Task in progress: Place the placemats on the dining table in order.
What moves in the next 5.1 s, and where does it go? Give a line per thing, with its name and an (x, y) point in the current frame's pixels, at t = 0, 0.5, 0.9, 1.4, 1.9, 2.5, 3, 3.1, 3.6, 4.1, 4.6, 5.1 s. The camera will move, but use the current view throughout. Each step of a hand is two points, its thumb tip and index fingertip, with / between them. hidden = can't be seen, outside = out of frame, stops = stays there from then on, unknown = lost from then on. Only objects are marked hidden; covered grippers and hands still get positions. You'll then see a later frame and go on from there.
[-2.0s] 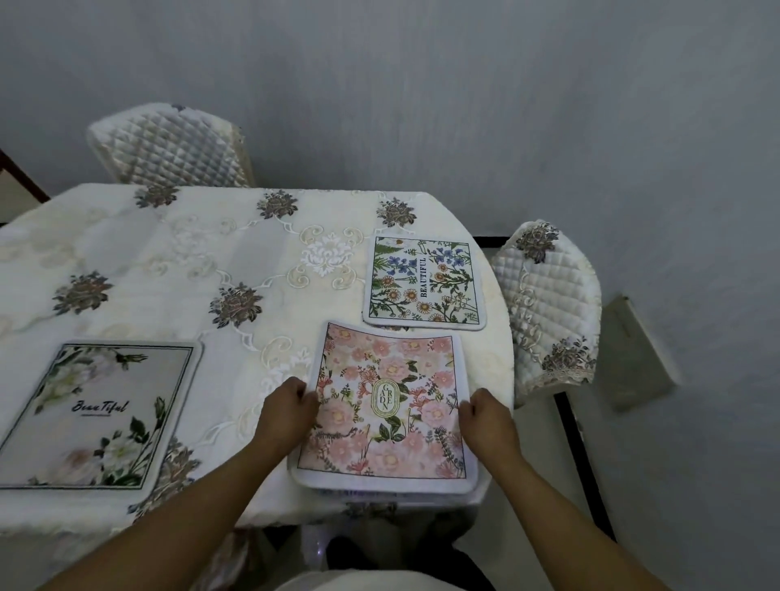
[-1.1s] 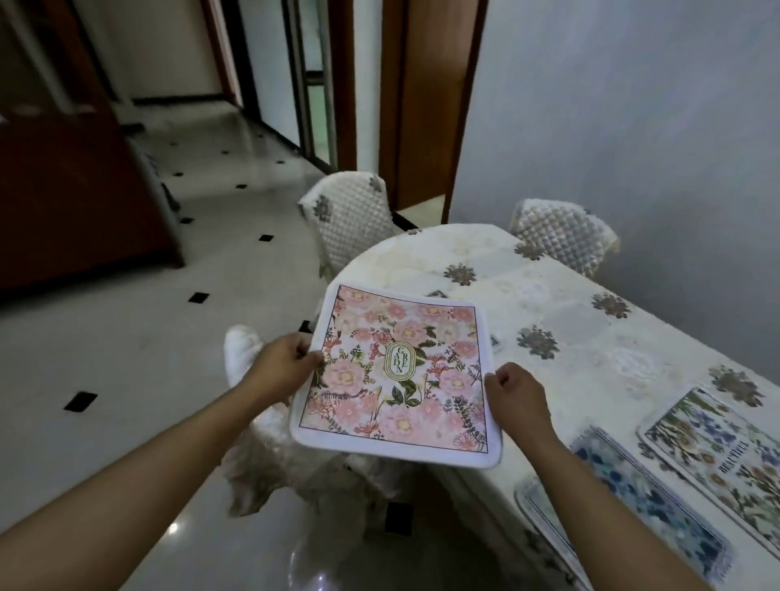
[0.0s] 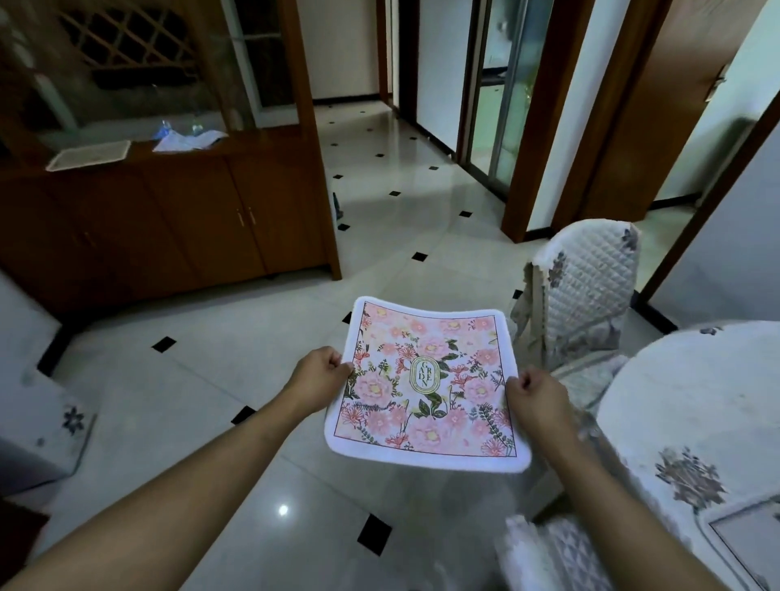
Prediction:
pink floral placemat: (425, 378) (436, 286) (504, 263) (602, 244) (680, 276) (727, 361) (745, 434) (740, 439) (736, 440) (730, 440) (721, 454) (738, 435)
left hand: (349, 362)/(339, 373) (380, 256)/(370, 260) (460, 210)/(450, 209) (568, 178)/(564, 180) (662, 191)/(662, 192) (774, 261)/(771, 262) outside outside (754, 360)/outside (779, 356)/outside outside (768, 342)/outside
right hand: (517, 382)/(522, 398) (494, 281)/(494, 292) (546, 266)/(540, 271) (639, 245)/(633, 255) (680, 251)/(667, 255) (691, 309)/(676, 304) (722, 385)/(708, 380) (718, 386)/(706, 382) (756, 358)/outside (751, 388)/(766, 417) outside (723, 353)/(731, 380)

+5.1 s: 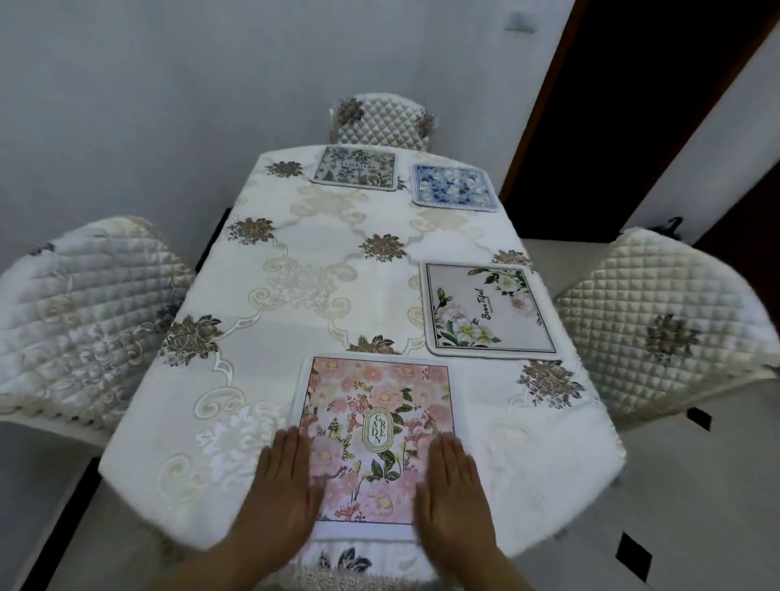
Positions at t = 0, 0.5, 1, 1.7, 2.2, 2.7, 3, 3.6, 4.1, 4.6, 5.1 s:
pink floral placemat: (379, 434) (390, 415) stops
left hand: (322, 478)/(301, 440) outside/(310, 582) outside outside outside outside outside (768, 187)/(743, 185) (680, 133)/(659, 133) (563, 128)/(547, 128) (497, 143)/(481, 145)
right hand: (422, 481)/(433, 445) outside outside unknown

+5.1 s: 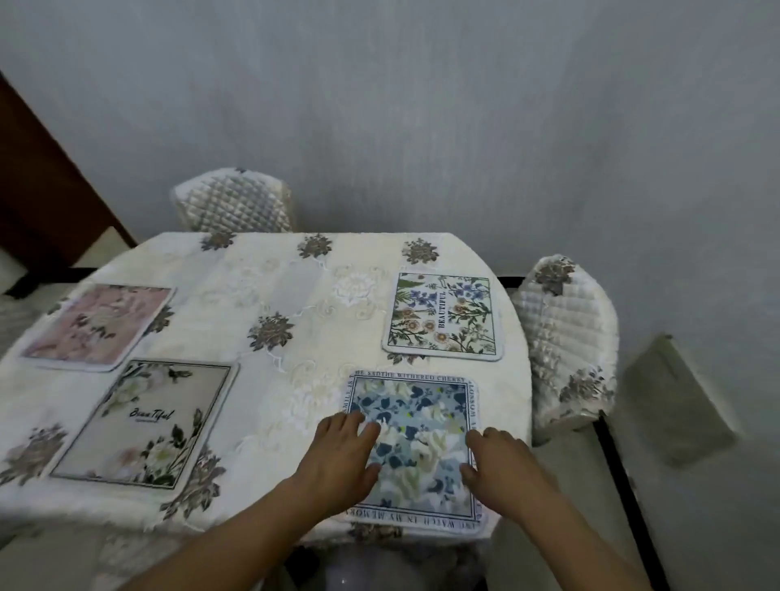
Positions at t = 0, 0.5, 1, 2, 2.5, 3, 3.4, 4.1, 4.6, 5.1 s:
blue floral placemat with text border: (411, 445) (411, 442) (407, 443) outside hidden hidden outside outside outside outside
left hand: (378, 463)/(375, 427) (363, 454)/(348, 436) (332, 429)/(329, 437) outside unknown
right hand: (461, 458)/(469, 443) (459, 439)/(466, 425) (471, 427)/(470, 437) (229, 500)/(251, 502) outside outside outside outside outside outside

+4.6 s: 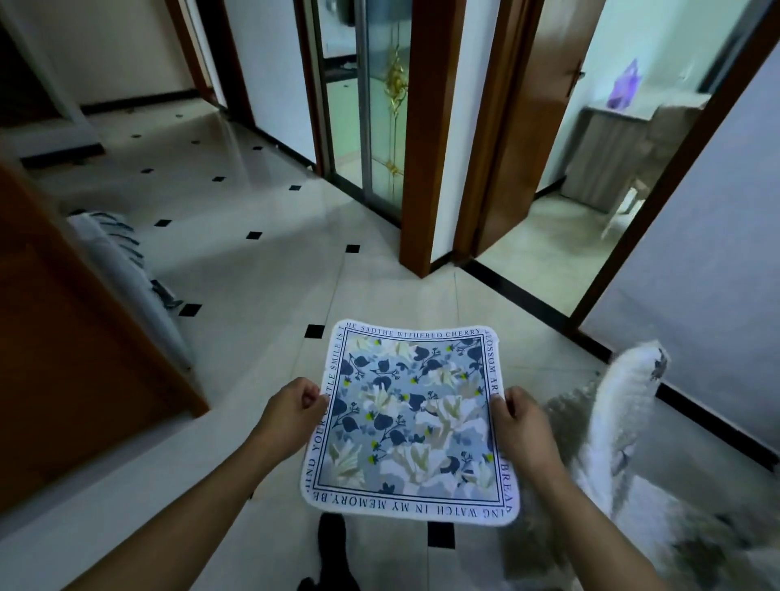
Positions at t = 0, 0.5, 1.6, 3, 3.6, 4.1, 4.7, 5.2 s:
blue floral placemat with text border: (411, 419) (492, 272) (752, 230) outside outside outside outside outside
left hand: (326, 395)/(316, 408) (442, 244)/(434, 246) (723, 201)/(715, 202) outside outside outside outside outside
right hand: (495, 394)/(499, 415) (565, 287)/(559, 300) outside outside outside outside outside outside

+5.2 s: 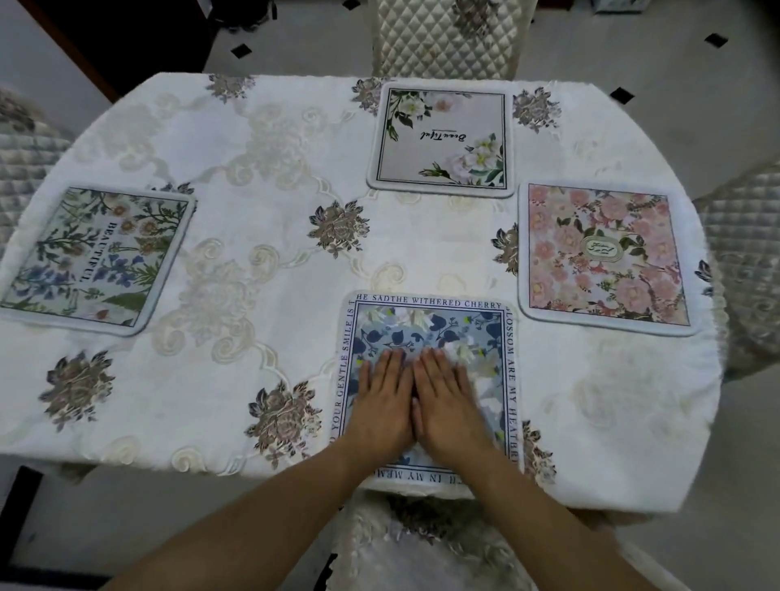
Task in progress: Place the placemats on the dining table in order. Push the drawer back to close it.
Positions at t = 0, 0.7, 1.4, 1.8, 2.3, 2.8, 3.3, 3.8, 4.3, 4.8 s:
blue floral placemat with text border: (427, 384) (428, 390) (424, 394) (423, 387) (416, 371) (416, 371) (416, 371) (416, 371) (416, 371) hidden
left hand: (414, 399)/(407, 357) (406, 374)/(394, 331) (381, 332)/(359, 295) (386, 453)/(358, 407) (409, 395)/(383, 355) (544, 442)/(509, 395) (660, 460)/(618, 414) outside outside outside
right hand: (412, 396)/(418, 354) (456, 365)/(465, 328) (468, 339)/(490, 304) (461, 470)/(489, 444) (491, 416)/(519, 401) (671, 451)/(678, 439) (774, 470)/(761, 437) outside outside outside

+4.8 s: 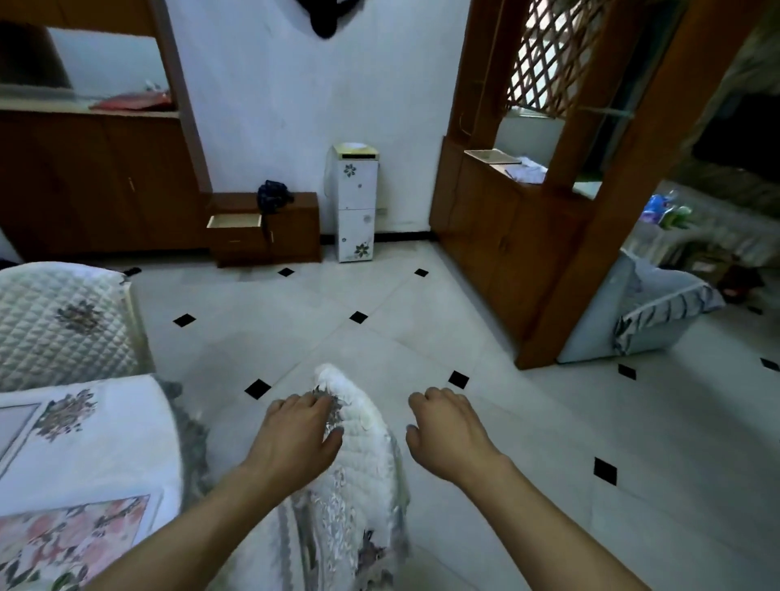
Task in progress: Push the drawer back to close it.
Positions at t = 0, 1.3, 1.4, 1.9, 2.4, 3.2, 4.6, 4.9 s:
left hand: (342, 423)/(333, 406) (343, 220)/(334, 219) (339, 209)/(330, 209) (295, 176)/(286, 177) (248, 155)/(241, 156) (213, 141)/(210, 142) (223, 226)/(222, 229) (221, 228)/(221, 229)
right hand: (410, 421)/(418, 418) (387, 213)/(388, 214) (380, 204)/(383, 204) (323, 172)/(326, 172) (276, 157)/(277, 158) (235, 146)/(237, 148) (236, 226)/(240, 230) (241, 227)/(240, 228)

